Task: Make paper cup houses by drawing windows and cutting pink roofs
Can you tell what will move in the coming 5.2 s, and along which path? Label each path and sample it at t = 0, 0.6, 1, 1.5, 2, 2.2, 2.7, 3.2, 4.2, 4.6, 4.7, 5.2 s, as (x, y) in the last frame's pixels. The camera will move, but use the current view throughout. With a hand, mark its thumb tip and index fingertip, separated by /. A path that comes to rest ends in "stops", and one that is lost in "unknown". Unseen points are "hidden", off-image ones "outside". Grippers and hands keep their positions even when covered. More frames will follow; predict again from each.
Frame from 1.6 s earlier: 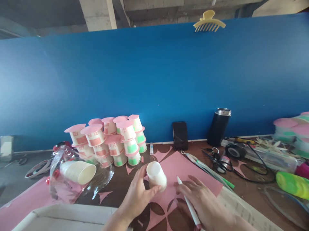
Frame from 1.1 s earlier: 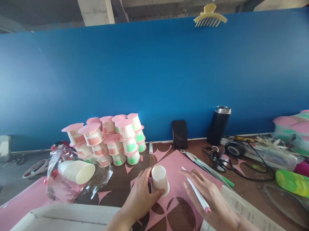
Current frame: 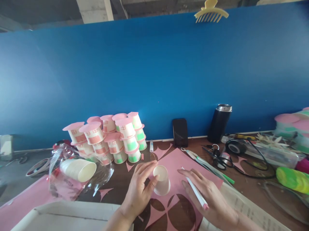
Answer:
white pen with pink end: (195, 189) (193, 190) (194, 191) (197, 188) (195, 188) (195, 191) (188, 199) (182, 200) (180, 201) (183, 196) (184, 195) (185, 191)
left hand: (156, 176)/(159, 163) (161, 179)/(161, 165) (161, 180)/(160, 162) (163, 181)/(163, 167) (163, 182)/(163, 167) (164, 183)/(163, 167) (164, 182)/(163, 169) stops
right hand: (190, 186)/(179, 172) (186, 186)/(177, 173) (186, 186)/(177, 170) (187, 179)/(185, 179) (184, 182)/(185, 186) (184, 185)/(184, 190) (179, 195)/(183, 201) (174, 199)/(176, 205) (174, 200)/(173, 203) (177, 195)/(180, 203) (178, 194)/(181, 202) (179, 190)/(183, 197)

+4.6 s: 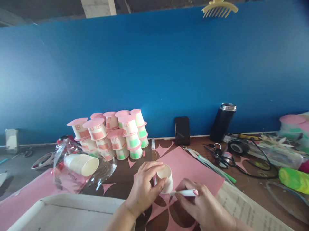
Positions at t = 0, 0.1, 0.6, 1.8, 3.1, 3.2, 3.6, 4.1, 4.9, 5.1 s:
white pen with pink end: (185, 192) (186, 192) (187, 188) (186, 174) (187, 173) (187, 173) (186, 172) (185, 169) (187, 172) (186, 172)
right hand: (179, 192)/(182, 199) (180, 191)/(183, 198) (181, 187)/(185, 194) (182, 175)/(184, 181) (180, 174)/(182, 181) (180, 173)/(182, 180) (179, 172)/(182, 179) stops

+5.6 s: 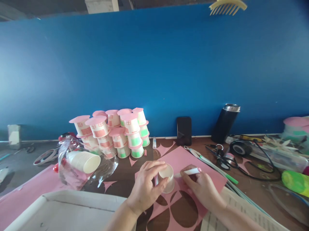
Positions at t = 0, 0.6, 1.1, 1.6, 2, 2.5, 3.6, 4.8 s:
white pen with pink end: (189, 172) (188, 171) (185, 167) (183, 164) (183, 163) (180, 161) (170, 155) (158, 157)
right hand: (183, 171)/(185, 178) (181, 170)/(183, 177) (179, 167)/(180, 174) (176, 163)/(182, 172) (176, 163)/(183, 172) (174, 161)/(182, 171) (164, 160)/(173, 163) (154, 165)/(155, 165)

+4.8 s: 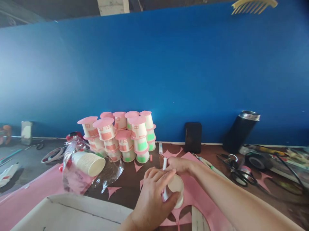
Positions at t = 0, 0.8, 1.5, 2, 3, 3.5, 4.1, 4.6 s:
white pen with pink end: (165, 164) (205, 163) (208, 178) (208, 179) outside (176, 229) outside outside
right hand: (161, 173)/(161, 172) (199, 160)/(197, 168) (202, 174)/(198, 177) (202, 175)/(198, 178) (182, 230)/(166, 216) (185, 230)/(168, 217) (181, 227)/(168, 218) outside/(169, 220)

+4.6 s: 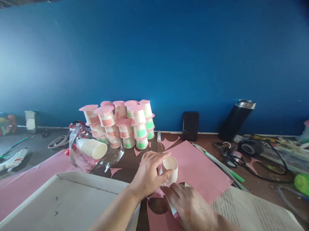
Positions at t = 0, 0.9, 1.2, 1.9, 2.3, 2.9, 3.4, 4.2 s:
white paper cup: (170, 169) (170, 169) (170, 169) (157, 154) (145, 149) (150, 150) (140, 148) (131, 151)
white pen with pink end: (172, 205) (183, 200) (191, 188) (210, 164) (208, 163) (201, 162) (213, 153) (212, 156)
left hand: (171, 171)/(172, 153) (171, 171)/(173, 154) (170, 170)/(173, 154) (154, 152)/(150, 140) (147, 147)/(143, 138) (145, 146)/(142, 138) (143, 149)/(142, 142) (156, 148)/(158, 151)
right hand: (176, 206)/(164, 193) (183, 199)/(180, 204) (188, 187)/(184, 193) (201, 161)/(195, 160) (198, 161)/(192, 158) (195, 161)/(189, 157) (207, 149)/(201, 147) (208, 153)/(197, 151)

